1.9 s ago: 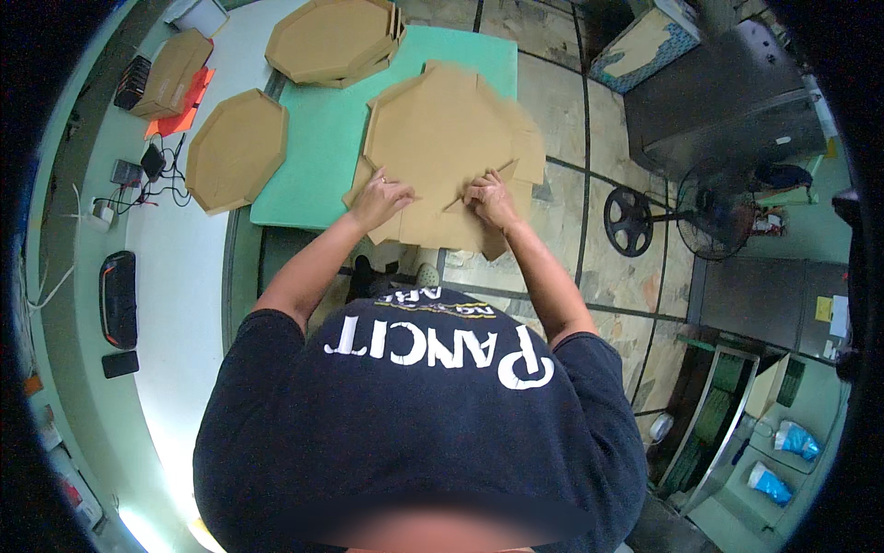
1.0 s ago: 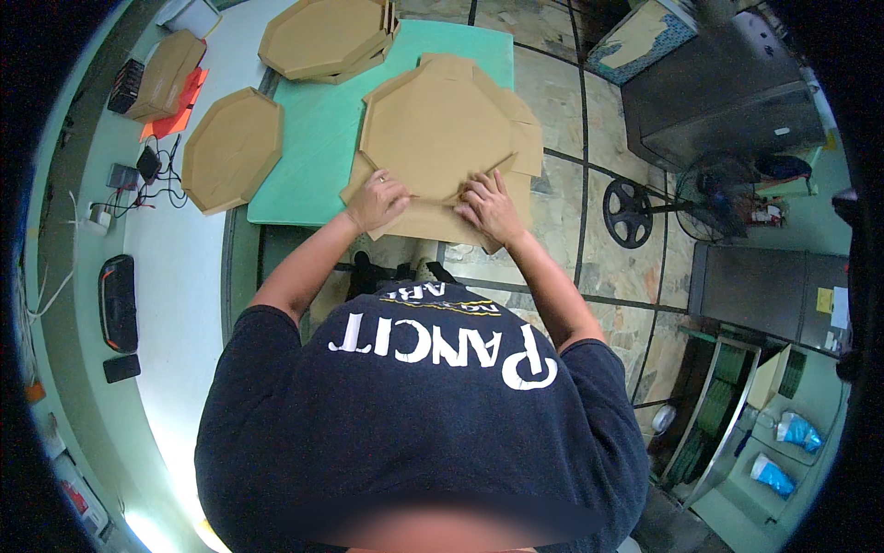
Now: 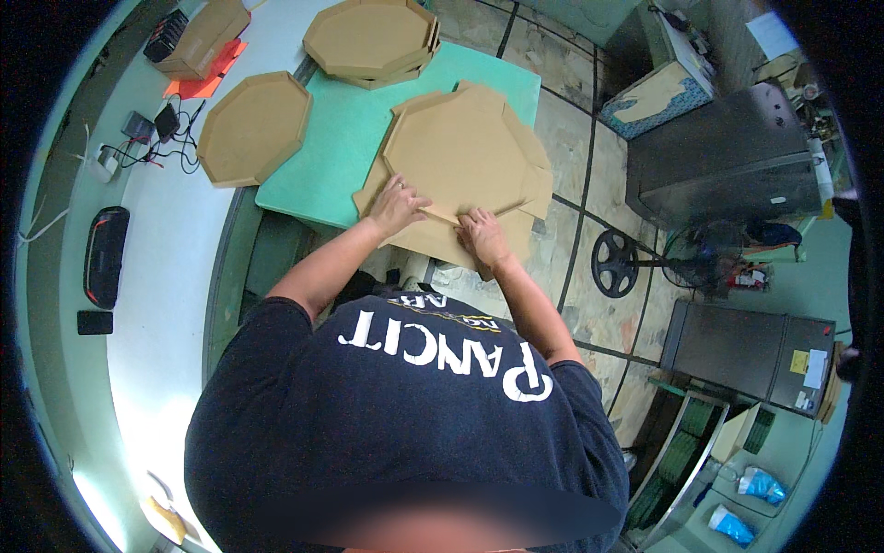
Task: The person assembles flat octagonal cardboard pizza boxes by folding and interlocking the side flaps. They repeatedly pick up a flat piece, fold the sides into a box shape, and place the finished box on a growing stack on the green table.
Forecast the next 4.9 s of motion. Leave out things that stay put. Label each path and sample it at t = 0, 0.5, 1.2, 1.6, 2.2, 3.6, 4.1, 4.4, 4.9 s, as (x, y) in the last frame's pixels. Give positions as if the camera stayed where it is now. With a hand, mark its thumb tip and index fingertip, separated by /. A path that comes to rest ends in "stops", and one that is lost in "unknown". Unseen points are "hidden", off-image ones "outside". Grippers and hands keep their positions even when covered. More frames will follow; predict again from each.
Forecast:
octagonal cardboard pizza box: (459, 155) (515, 92) (512, 138) (505, 141) (462, 167) (452, 163) (453, 154) (452, 156) (506, 109)
left hand: (422, 216)/(429, 201) (439, 166)/(431, 151) (417, 146)/(417, 137) (417, 147)/(414, 137) (297, 119)/(292, 110) (421, 224)/(423, 219) (428, 214)/(428, 201) (426, 223)/(432, 208) (439, 177)/(433, 165)
right hand: (459, 230)/(463, 220) (487, 185)/(484, 175) (580, 207)/(575, 199) (564, 212)/(561, 208) (500, 212)/(494, 208) (460, 263)/(483, 210) (467, 200)/(477, 205) (463, 221)/(472, 211) (474, 195)/(478, 189)

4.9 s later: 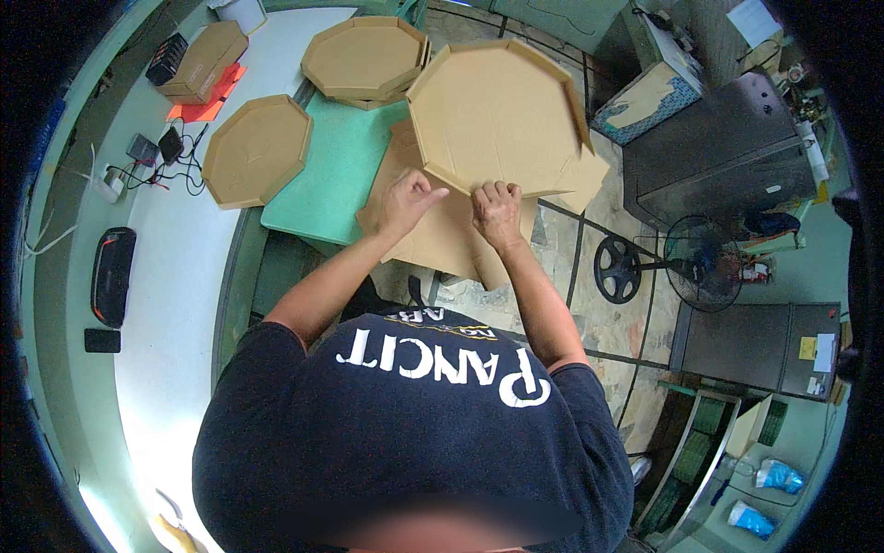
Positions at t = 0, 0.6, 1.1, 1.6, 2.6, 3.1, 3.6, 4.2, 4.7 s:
octagonal cardboard pizza box: (499, 122) (493, 144) (485, 155) (461, 168) (461, 168) (463, 164) (466, 159) (477, 127) (476, 151)
left hand: (438, 191)/(432, 180) (414, 170)/(413, 163) (371, 139)/(391, 147) (305, 135)/(296, 137) (421, 228)/(423, 218) (425, 210)/(422, 203) (429, 219)/(430, 209) (403, 169)/(405, 166) (398, 179)/(395, 172)
right hand: (473, 207)/(477, 202) (556, 201)/(562, 178) (540, 211)/(538, 198) (505, 209)/(498, 205) (463, 261)/(479, 224) (478, 213)/(483, 212) (463, 230)/(469, 227) (517, 194)/(567, 170) (565, 193)/(566, 178)

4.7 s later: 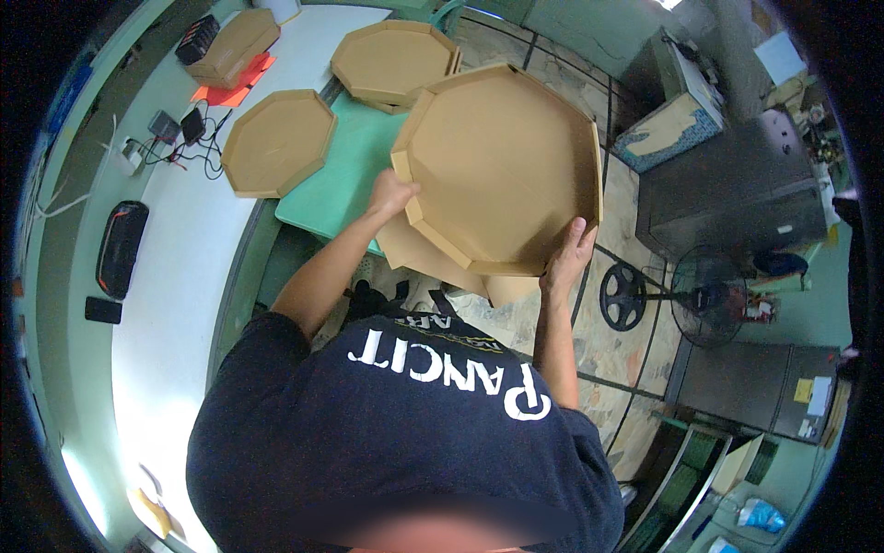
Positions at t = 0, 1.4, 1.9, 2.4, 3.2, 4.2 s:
octagonal cardboard pizza box: (497, 169) (384, 50) stops
octagonal cardboard pizza box: (424, 257) (464, 210) (473, 207) (523, 168) (532, 160) (472, 206)
left hand: (416, 187)/(414, 180) (394, 176)/(391, 163) (411, 171)/(407, 175) (445, 131)/(445, 120) (427, 98)/(415, 68) (412, 228)/(411, 198)
right hand: (581, 219)/(583, 204) (541, 201)/(564, 199) (537, 232)/(551, 231) (606, 198)/(620, 193) (628, 201)/(622, 191) (511, 276)/(504, 258)

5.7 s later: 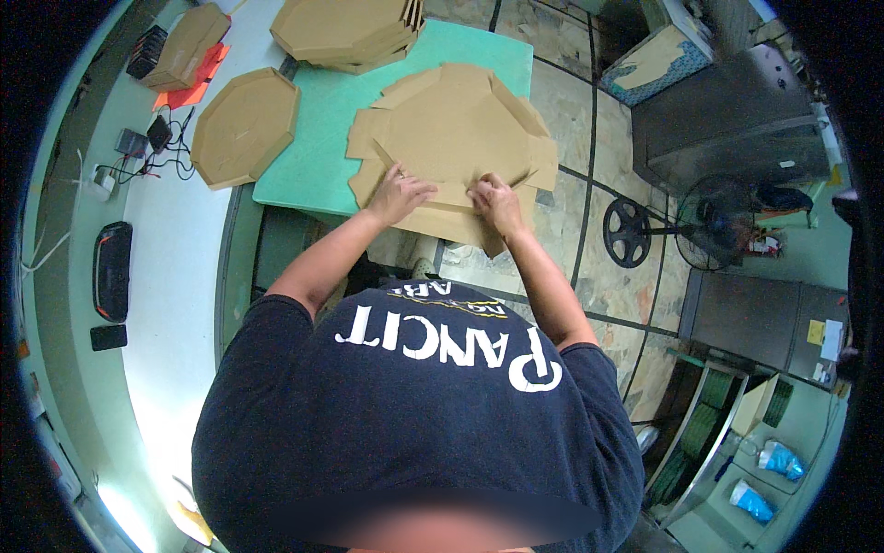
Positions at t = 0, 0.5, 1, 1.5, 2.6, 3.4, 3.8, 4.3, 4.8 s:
octagonal cardboard pizza box: (450, 142) (468, 127) (480, 72) (509, 104) (452, 152) (445, 138) (448, 133) (447, 134) (491, 68)
left hand: (429, 202)/(432, 190) (432, 192)/(428, 182) (411, 137)/(413, 138) (415, 130)/(408, 118) (398, 180)/(400, 167) (412, 203)/(413, 193) (414, 185)/(410, 183) (419, 200)/(418, 189) (431, 137)/(433, 143)
right hand: (471, 195)/(474, 186) (474, 208)/(476, 201) (486, 175)/(516, 143) (580, 168)/(579, 160) (508, 203)/(505, 185) (458, 243)/(473, 185) (462, 178)/(468, 177) (461, 206)/(465, 199) (457, 175)/(461, 157)

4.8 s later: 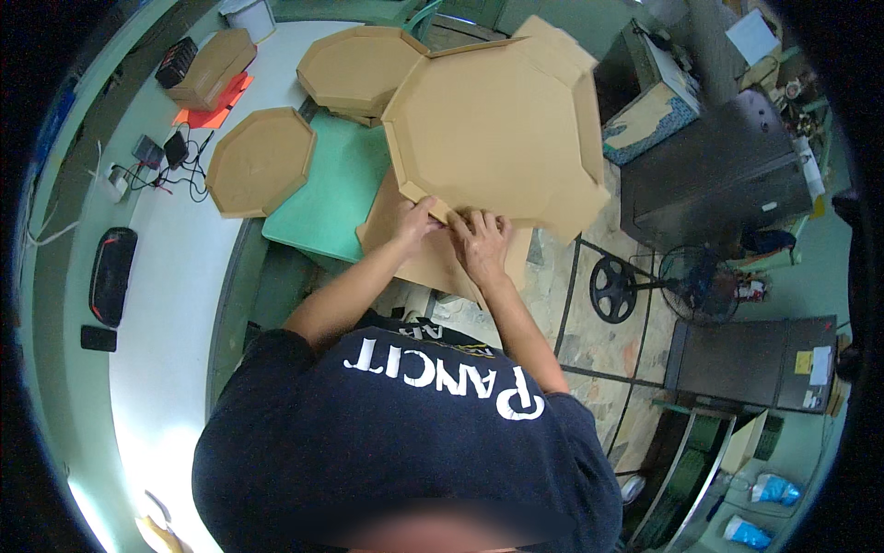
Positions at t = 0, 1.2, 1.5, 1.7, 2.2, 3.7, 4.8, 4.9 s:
octagonal cardboard pizza box: (495, 133) (458, 198) (447, 209) (448, 205) (447, 201) (457, 186) (503, 172) (501, 171)
left hand: (436, 194)/(437, 200) (340, 174)/(343, 171) (315, 162)/(308, 157) (394, 220)/(392, 213) (409, 253)/(410, 248) (423, 248)/(423, 238) (420, 191)/(420, 180) (419, 191)/(418, 180)
right hand: (457, 231)/(462, 215) (513, 236)/(514, 232) (495, 253)/(494, 263) (498, 272)/(496, 257) (478, 250)/(474, 242) (460, 256)/(463, 250) (570, 215)/(573, 199) (568, 216)/(572, 200)

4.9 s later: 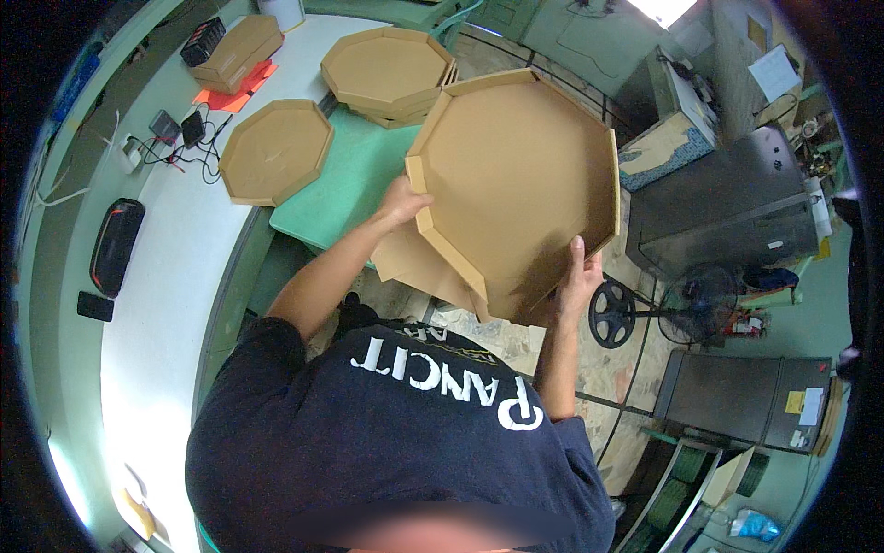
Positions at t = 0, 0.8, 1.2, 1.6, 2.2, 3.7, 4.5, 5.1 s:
octagonal cardboard pizza box: (514, 187) (492, 184) (492, 202) (478, 204) (451, 203) (476, 183) (500, 191) (451, 173)
left hand: (430, 198)/(430, 186) (418, 170)/(413, 165) (398, 164)/(412, 177) (330, 138)/(326, 151) (409, 251)/(408, 246) (426, 244)/(421, 235) (420, 206)/(421, 193) (377, 191)/(381, 186)
right hand: (575, 238)/(580, 223) (541, 261)/(562, 245) (551, 246)/(549, 242) (524, 247)/(518, 239) (467, 262)/(468, 253) (462, 262)/(467, 258) (579, 251)/(583, 226) (532, 200)/(523, 194)

